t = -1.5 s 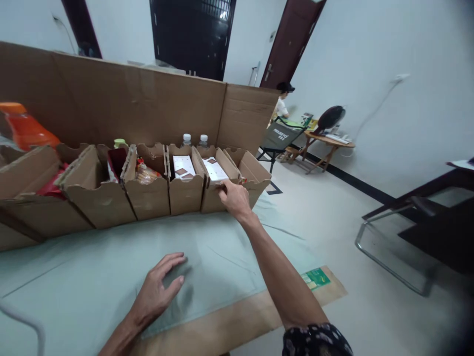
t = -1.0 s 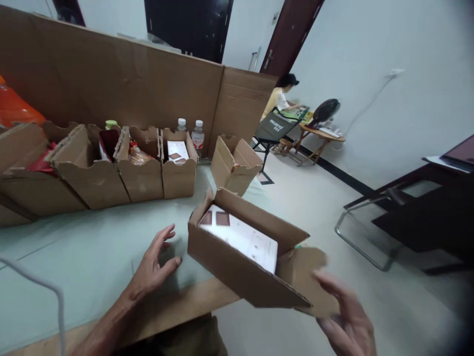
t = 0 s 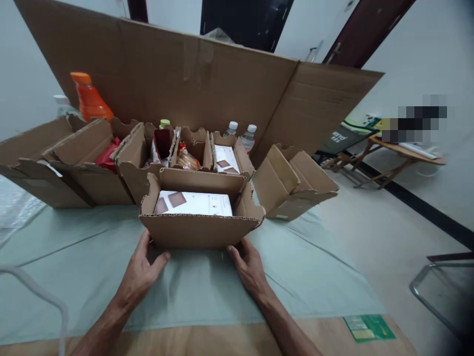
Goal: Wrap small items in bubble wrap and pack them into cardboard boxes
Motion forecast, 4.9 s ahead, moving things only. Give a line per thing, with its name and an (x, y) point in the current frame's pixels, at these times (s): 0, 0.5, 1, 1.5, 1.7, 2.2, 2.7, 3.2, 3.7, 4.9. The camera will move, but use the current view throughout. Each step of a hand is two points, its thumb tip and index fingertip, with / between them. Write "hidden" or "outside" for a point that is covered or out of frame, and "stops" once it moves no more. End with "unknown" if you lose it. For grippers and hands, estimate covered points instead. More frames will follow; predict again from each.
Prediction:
cardboard box holding a white carton: (200, 214) (198, 208) (192, 207) stops
bubble wrap sheet: hidden hidden outside outside outside outside (98, 329) (110, 296) (118, 292) (113, 300)
left hand: (167, 246)/(160, 224) (160, 246)/(147, 218) (87, 279)/(97, 258) (96, 286)/(103, 262) (95, 286)/(103, 262) outside/(15, 271) (98, 284)/(104, 257) (96, 349)/(96, 304) (97, 327)/(93, 292) (96, 335)/(105, 307)
right hand: (229, 245)/(227, 235) (227, 251)/(228, 230) (109, 278)/(99, 285) outside outside outside outside (129, 332)/(108, 318) (146, 293)/(144, 272) (134, 310)/(125, 304)

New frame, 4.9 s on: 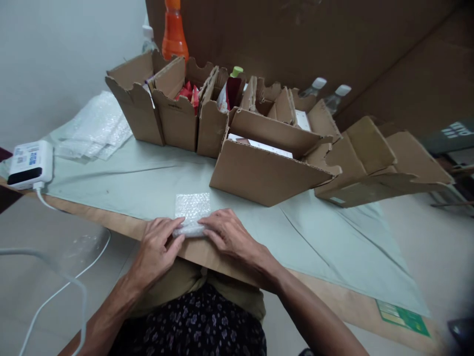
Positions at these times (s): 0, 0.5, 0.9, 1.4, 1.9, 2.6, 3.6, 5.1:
cardboard box holding a white carton: (268, 161) (268, 161) (268, 161) (268, 161) (268, 161) (268, 161) (211, 188) (283, 210)
bubble wrap sheet: (193, 216) (196, 209) (196, 235) (240, 247) (319, 157) hidden (273, 207) (347, 241)
left hand: (181, 233)/(187, 218) (174, 224)/(166, 209) (200, 237)/(199, 226) (234, 255)/(235, 246) (232, 215)/(226, 212) (228, 216)/(223, 215) (203, 214)/(180, 179) (241, 221)/(229, 195)
right hand: (204, 228)/(196, 222) (204, 218)/(199, 213) (210, 237)/(212, 215) (245, 253)/(236, 221) (345, 142)/(339, 138) (309, 157)/(307, 158) (263, 228)/(279, 201) (291, 252)/(292, 234)

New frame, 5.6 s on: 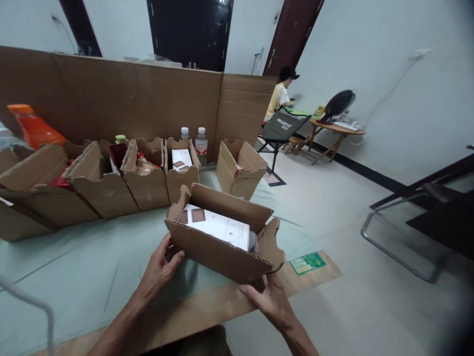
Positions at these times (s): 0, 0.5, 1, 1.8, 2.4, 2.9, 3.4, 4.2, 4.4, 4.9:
cardboard box holding a white carton: (221, 235) (224, 220) (238, 206) (215, 173) (214, 168) stops
cardboard box holding a white carton: (182, 166) (182, 166) (182, 166) (182, 166) (182, 166) (183, 196) (224, 257) (134, 203) (134, 201) (126, 201)
bubble wrap sheet: (253, 242) (252, 226) (249, 227) hidden hidden hidden hidden hidden hidden hidden
left hand: (184, 248)/(183, 230) (192, 240)/(184, 223) (224, 233)/(213, 209) (208, 223)/(206, 216) (210, 225)/(208, 220) (160, 238)/(156, 229) (171, 282)/(166, 250) (110, 241)/(103, 228) (103, 235)/(103, 223) (26, 286)/(37, 273)
right hand: (240, 277)/(247, 252) (246, 254)/(260, 219) (245, 246)/(261, 227) (222, 196)/(226, 200) (209, 189)/(207, 184) (196, 212)/(191, 212) (252, 301)/(255, 277) (170, 226)/(172, 213) (173, 225)/(177, 210) (100, 261)/(96, 264)

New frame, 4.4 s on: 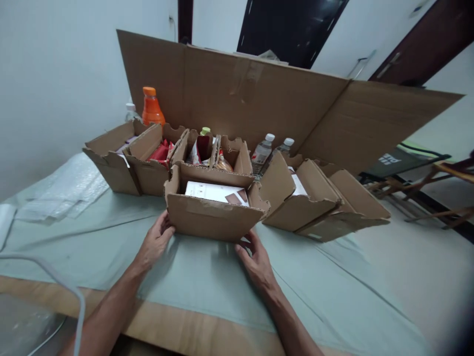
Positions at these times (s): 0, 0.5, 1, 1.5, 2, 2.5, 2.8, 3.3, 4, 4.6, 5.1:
bubble wrap sheet: hidden (73, 177) (73, 177) (62, 173) (77, 225) (188, 278) (190, 280) (191, 286) (185, 313) (182, 285) (181, 288)
left hand: (179, 224)/(177, 209) (123, 243)/(127, 233) (115, 253)/(123, 240) (115, 251)/(122, 237) (32, 282)/(87, 252) (161, 278)/(155, 257) (161, 278)/(152, 254) (158, 258)/(157, 248) (170, 347)/(188, 298) (163, 316)/(170, 282) (164, 321)/(175, 309)
right hand: (240, 242)/(243, 225) (182, 255)/(176, 254) (92, 193)/(93, 199) (87, 188)/(65, 180) (129, 241)/(137, 211) (248, 318)/(243, 294) (237, 268)/(236, 260) (230, 288)/(230, 264) outside (197, 345)/(186, 330) (195, 308)/(185, 303)

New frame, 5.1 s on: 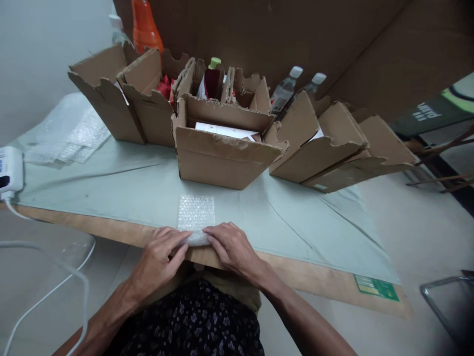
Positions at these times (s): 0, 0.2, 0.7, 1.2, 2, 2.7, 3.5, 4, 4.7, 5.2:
cardboard box holding a white carton: (226, 145) (226, 145) (226, 145) (226, 145) (226, 145) (224, 150) (224, 150) (184, 176) (252, 199) (256, 187)
bubble wrap sheet: (196, 221) (196, 218) (196, 218) (191, 223) (271, 169) (226, 149) (192, 134) (142, 175) (213, 209) (245, 206)
left hand: (183, 241)/(192, 234) (186, 229)/(191, 220) (186, 227)/(192, 217) (185, 230)/(177, 212) (196, 166)/(171, 126) (192, 153)/(191, 143) (186, 162)/(166, 140) (168, 202)/(150, 178) (215, 253)/(197, 218) (240, 263)/(242, 229)
right hand: (209, 235)/(200, 232) (211, 234)/(205, 227) (209, 232)/(204, 222) (207, 224)/(199, 221) (290, 171)/(285, 164) (187, 133)/(191, 139) (278, 176)/(283, 161) (238, 210)/(244, 188) (287, 218)/(294, 196) (299, 184)/(302, 166)

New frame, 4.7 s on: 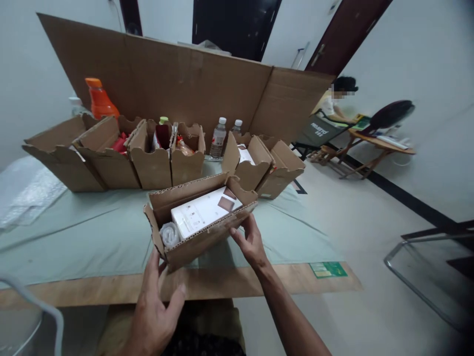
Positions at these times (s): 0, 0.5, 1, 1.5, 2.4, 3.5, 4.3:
cardboard box holding a white carton: (201, 218) (204, 206) (210, 197) (216, 182) (220, 158) stops
cardboard box holding an orange snack bag: (187, 154) (187, 154) (187, 154) (187, 154) (187, 154) (177, 185) (178, 210)
bubble wrap sheet: (170, 234) (198, 225) (208, 217) (216, 191) hidden hidden hidden
left hand: (178, 278)/(157, 248) (203, 280)/(196, 246) (211, 273)/(209, 241) (225, 246)/(225, 217) (200, 225)/(202, 215) (150, 251)/(150, 237) (158, 249)/(148, 237)
right hand: (231, 226)/(235, 208) (235, 197)/(238, 183) (235, 196)/(232, 182) (245, 194)/(236, 189) (234, 173)/(232, 159) (170, 198)/(167, 201) (214, 217)/(214, 201)

